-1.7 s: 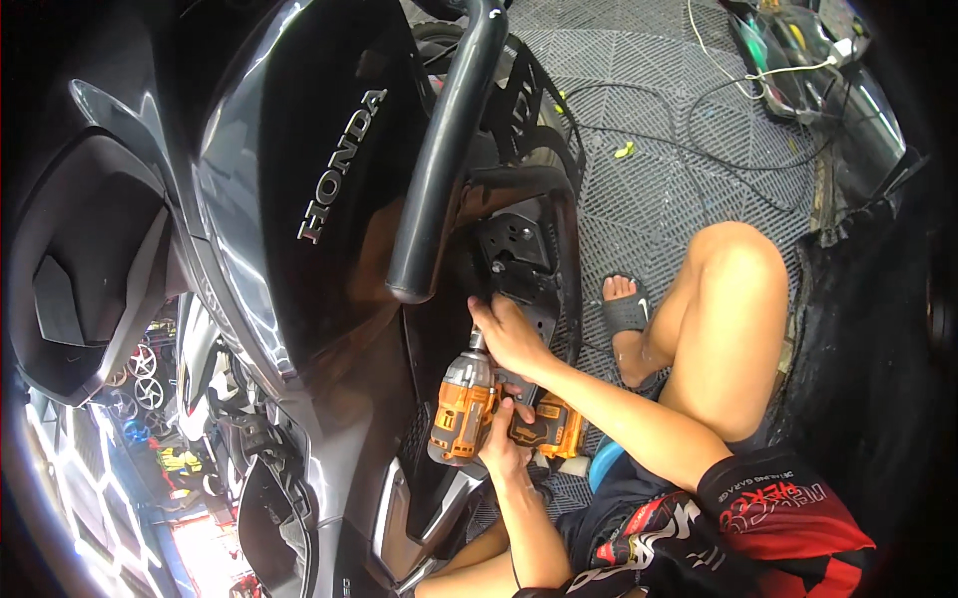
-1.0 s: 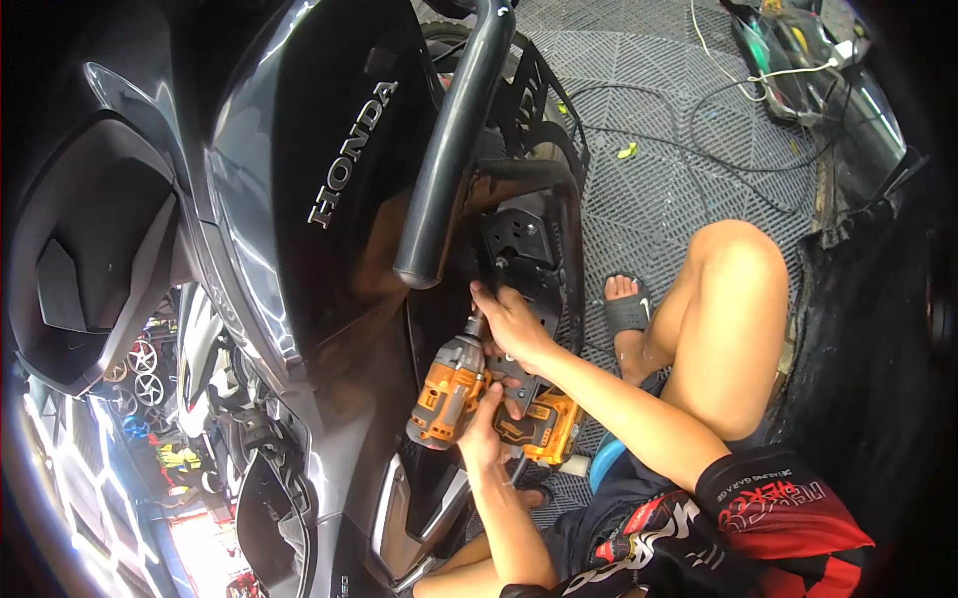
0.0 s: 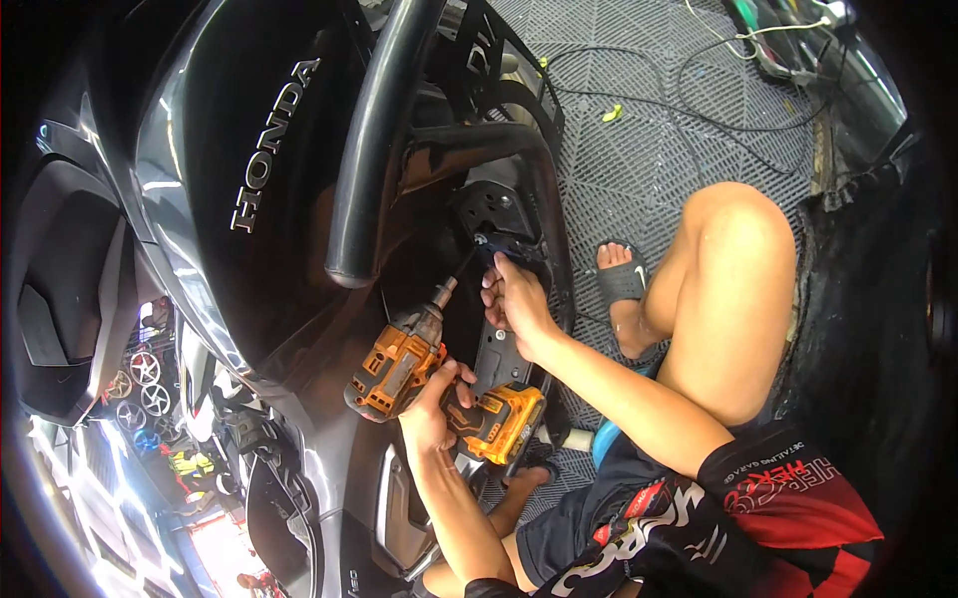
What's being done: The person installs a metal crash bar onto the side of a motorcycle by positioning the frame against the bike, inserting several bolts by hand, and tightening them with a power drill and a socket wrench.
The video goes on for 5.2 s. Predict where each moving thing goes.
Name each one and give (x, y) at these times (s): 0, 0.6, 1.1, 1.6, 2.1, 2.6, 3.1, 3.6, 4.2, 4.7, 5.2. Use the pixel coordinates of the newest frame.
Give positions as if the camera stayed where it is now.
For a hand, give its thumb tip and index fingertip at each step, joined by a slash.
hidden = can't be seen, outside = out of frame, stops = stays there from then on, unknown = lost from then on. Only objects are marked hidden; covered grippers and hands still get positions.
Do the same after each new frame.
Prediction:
orange cordless impact driver: (410, 377) (417, 368) (430, 354) (451, 332) (470, 308) (525, 434) outside (844, 180) (812, 209) (819, 205) (812, 282)
long dark ADV 160 footboard plate: hidden hidden hidden hidden hidden hidden hidden hidden (583, 409) (581, 486) (504, 579)
left hand: (450, 360)/(442, 350) (453, 352)/(448, 344) (458, 348)/(461, 342) (455, 338)/(467, 327) (471, 328)/(471, 310) (543, 435)/(535, 424) (685, 567)/(666, 509) (564, 420)/(559, 419) (578, 434)/(576, 433) (564, 522)/(553, 490) (507, 592)/(499, 564)
right hand: (500, 251)/(488, 280) (501, 249)/(488, 281) (495, 243)/(477, 276) (467, 241)/(456, 268) (478, 233)/(446, 268) (463, 404)/(462, 390) unknown

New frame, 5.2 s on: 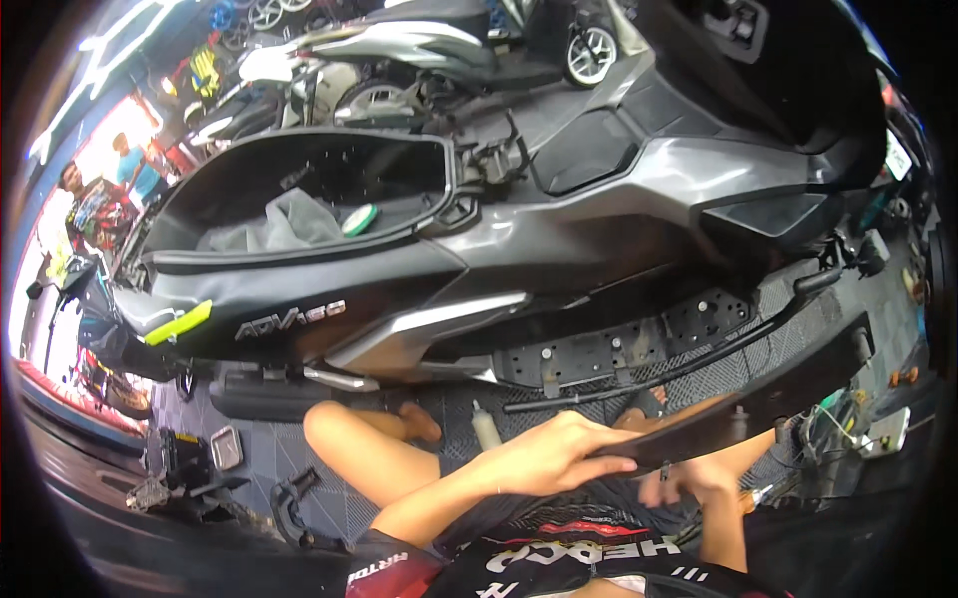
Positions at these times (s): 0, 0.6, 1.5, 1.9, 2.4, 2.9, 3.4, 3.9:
long dark ADV 160 footboard plate: (718, 422) (576, 397) (618, 342) (608, 347) (598, 347) (588, 364) (599, 356) (616, 341)
left hand: (625, 464)/(650, 432) (526, 370)/(546, 368) (522, 376)/(511, 345) (528, 389)/(523, 366) (606, 453)/(585, 457) (623, 448)/(620, 436) (634, 446)/(633, 440) (588, 418)/(582, 414)
right hand: (678, 440)/(652, 465) (669, 345)/(666, 342) (697, 314)/(695, 316) (675, 341)/(682, 358) (536, 374)/(526, 356) (542, 367)/(530, 350) (541, 371)/(531, 340) (598, 375)/(574, 356)

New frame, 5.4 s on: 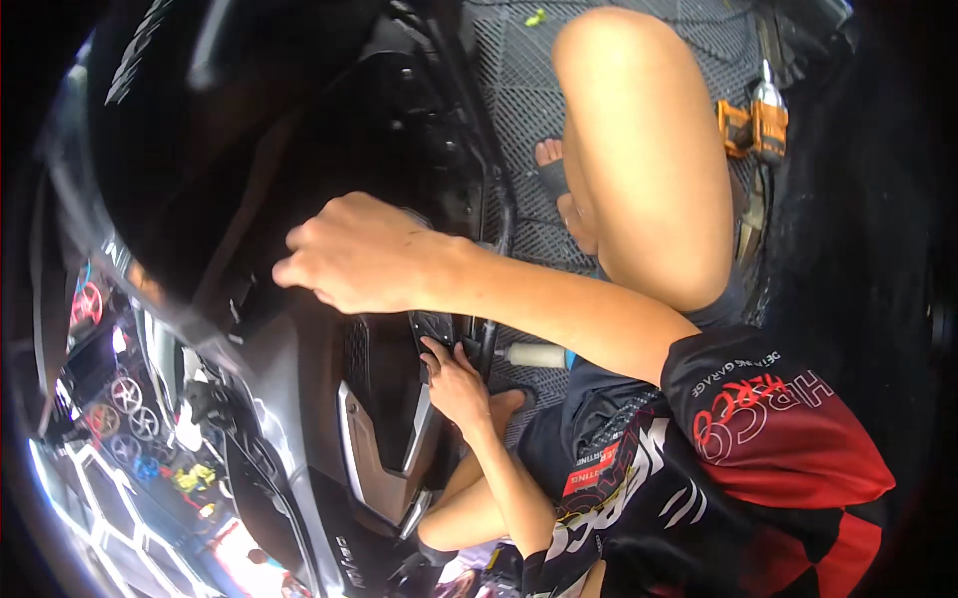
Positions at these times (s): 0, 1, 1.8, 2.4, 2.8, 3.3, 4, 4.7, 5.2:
long dark ADV 160 footboard plate: (419, 320) (391, 294) (387, 294) (445, 254) (426, 273) (440, 254) (445, 259) (439, 249) (442, 243)
left hand: (457, 341)/(424, 337) (434, 365)/(415, 357) (422, 356)/(406, 347) (442, 349)/(420, 349) (440, 353)/(434, 350) (461, 332)/(460, 327) (483, 318)/(462, 314) (477, 315)/(432, 313) (472, 318)/(460, 312)
right hand: (322, 276)/(311, 269) (317, 381)/(332, 368) (317, 386)/(338, 378) (377, 223)/(386, 206) (380, 184)/(388, 160) (419, 139)/(428, 114) (426, 149)/(435, 112) (421, 141)/(433, 135) (429, 127)/(447, 123)

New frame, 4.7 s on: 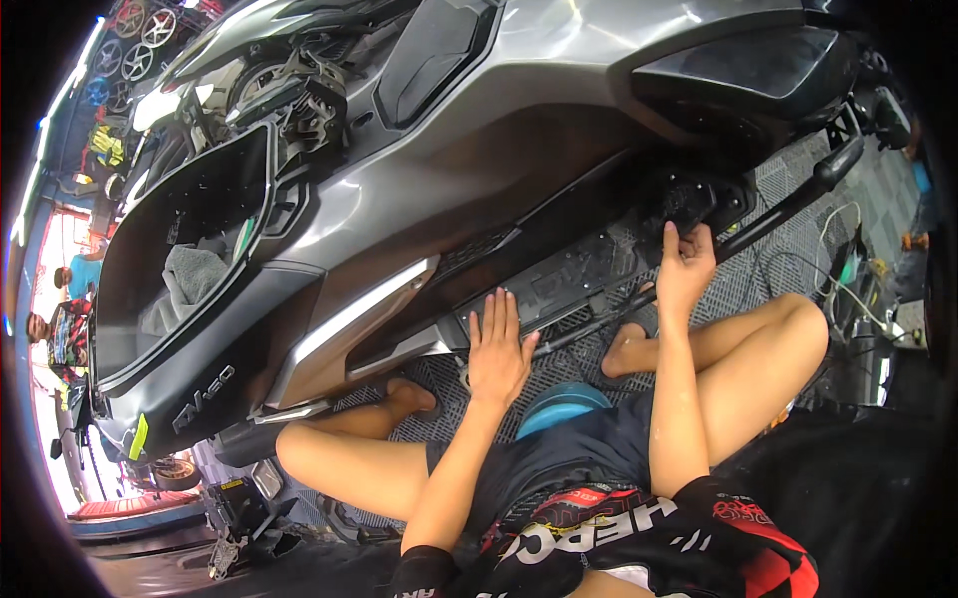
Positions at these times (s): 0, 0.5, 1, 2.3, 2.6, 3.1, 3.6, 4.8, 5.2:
long dark ADV 160 footboard plate: (587, 269) (589, 268) (591, 266) (589, 274) (605, 272) (638, 261) (677, 265) (677, 284) (657, 286)
left hand: (535, 329)/(508, 292) (526, 327)/(522, 313) (521, 323)/(515, 314) (514, 329)/(501, 308) (635, 274)/(630, 239) (699, 221)/(701, 186) (689, 211)/(687, 182) (709, 206)/(709, 183) (695, 237)/(691, 184)
right hand: (672, 218)/(677, 224) (680, 218)/(688, 229) (663, 215)/(676, 216) (673, 224)/(674, 222) (683, 225)/(685, 223) (663, 344)/(673, 344) (670, 377)/(673, 383) (664, 385)/(665, 389) (667, 377)/(668, 381)

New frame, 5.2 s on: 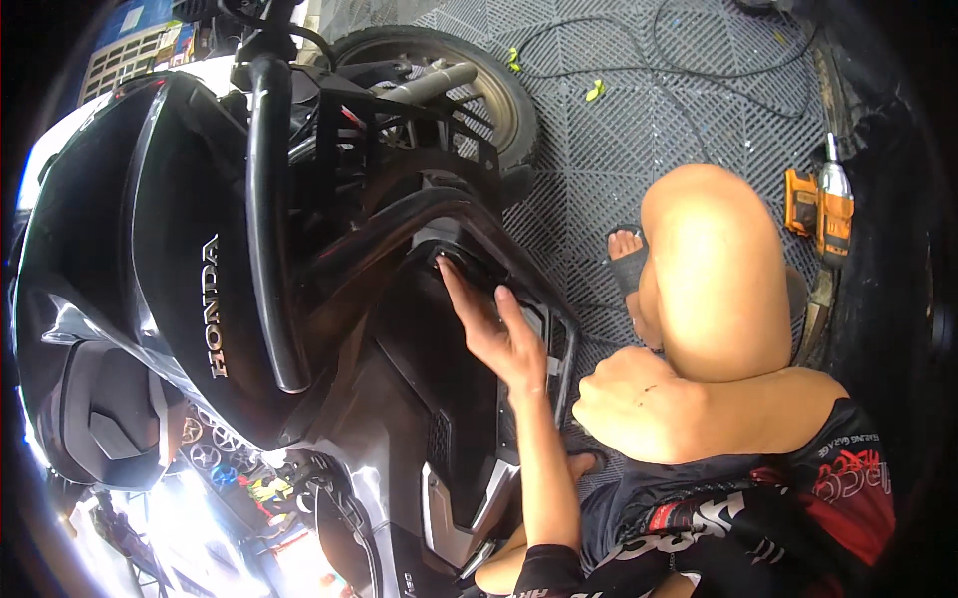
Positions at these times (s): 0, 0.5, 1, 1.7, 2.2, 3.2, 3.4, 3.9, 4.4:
long dark ADV 160 footboard plate: (506, 386) (521, 340) (515, 334) (505, 377) (513, 378) (510, 370) (508, 373) (505, 374) (515, 374)
left hand: (504, 284)/(442, 263) (503, 305)/(468, 294) (499, 306)/(473, 295) (497, 292)/(473, 283) (500, 290)/(481, 280) (500, 295)/(460, 279) (500, 294)/(465, 277) (503, 286)/(464, 271) (501, 292)/(471, 278)
right hand: (609, 417)/(620, 412) (626, 433)/(635, 427) (633, 438)/(631, 423) (634, 424)/(640, 418) (637, 424)/(645, 419) (637, 418)/(646, 415) (629, 412)/(642, 409) (626, 415)/(636, 409) (633, 408)/(641, 402)

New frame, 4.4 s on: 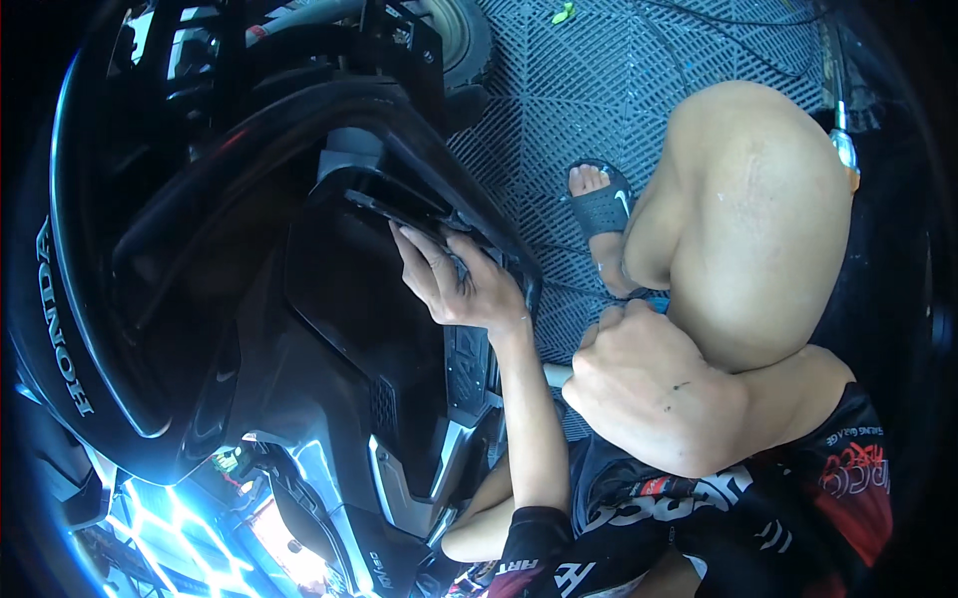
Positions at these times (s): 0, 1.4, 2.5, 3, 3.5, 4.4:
long dark ADV 160 footboard plate: (467, 335) (463, 344) (451, 345) (467, 314) (475, 316) (454, 346)
left hand: (448, 233)/(408, 217) (441, 235)/(409, 214) (466, 223)/(414, 205) (482, 195)/(444, 175) (482, 208)/(433, 184) (453, 237)/(428, 219)
right hand: (617, 382)/(626, 374) (622, 391)/(623, 366) (573, 312)/(590, 298) (475, 194)/(470, 167) (477, 189)/(481, 147) (506, 269)/(500, 246)

